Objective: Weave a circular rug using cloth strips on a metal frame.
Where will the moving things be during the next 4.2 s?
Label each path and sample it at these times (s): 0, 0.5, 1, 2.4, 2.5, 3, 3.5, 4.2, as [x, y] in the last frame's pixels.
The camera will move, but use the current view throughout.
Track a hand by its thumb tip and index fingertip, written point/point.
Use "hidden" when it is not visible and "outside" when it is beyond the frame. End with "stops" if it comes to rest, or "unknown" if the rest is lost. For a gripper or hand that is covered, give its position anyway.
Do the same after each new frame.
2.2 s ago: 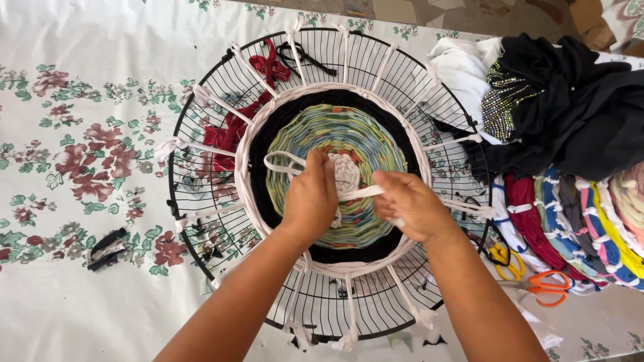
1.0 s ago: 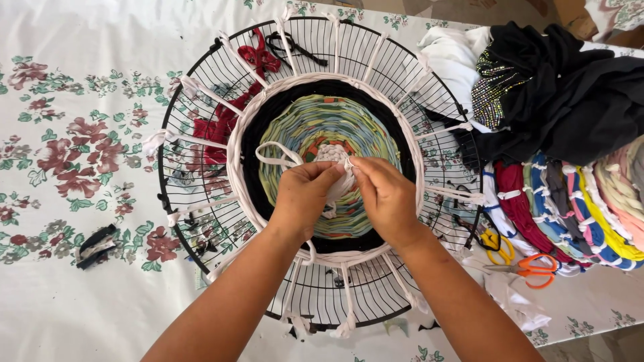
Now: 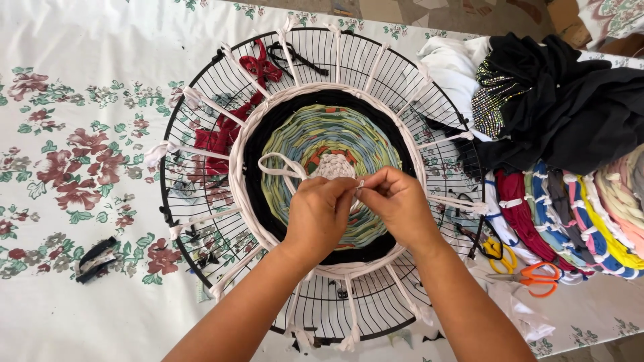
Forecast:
pale pink cloth strip: [355, 193] [353, 189] [352, 203] [322, 206] [326, 198] [341, 179] [356, 187] [335, 189]
left hand: [350, 190]/[355, 183] [348, 182]/[347, 170] [352, 197]/[349, 195] [321, 115]/[321, 120] [316, 112]/[318, 117] [279, 144]/[273, 138] [326, 172]/[324, 171] [311, 186]/[311, 185]
right hand: [362, 189]/[364, 183] [366, 188]/[364, 179] [359, 200]/[359, 193] [342, 206]/[336, 196] [347, 211]/[338, 197] [401, 190]/[401, 191] [387, 193]/[384, 192] [364, 198]/[362, 198]

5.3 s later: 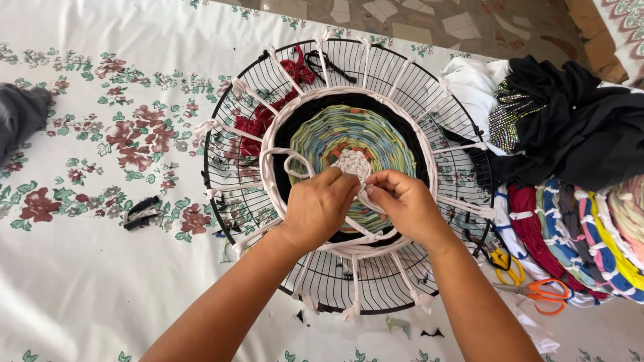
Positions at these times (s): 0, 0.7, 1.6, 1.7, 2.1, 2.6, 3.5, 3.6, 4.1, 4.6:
pale pink cloth strip: [362, 191] [328, 168] [361, 186] [363, 193] [339, 209] [345, 186] [363, 185] [363, 194] [351, 204] [351, 209]
left hand: [357, 190]/[353, 188] [287, 139]/[297, 145] [345, 189]/[359, 159] [359, 192]/[364, 185] [314, 203]/[322, 191] [306, 155]/[305, 153] [343, 175]/[343, 170] [332, 160]/[333, 160] [354, 205]/[352, 195] [350, 206]/[343, 203]
right hand: [371, 191]/[367, 185] [382, 201]/[382, 198] [374, 191]/[374, 186] [372, 194]/[370, 187] [355, 222]/[355, 218] [369, 208]/[367, 206] [380, 195]/[375, 188] [378, 196]/[375, 195] [360, 213]/[362, 207] [355, 218]/[358, 211]

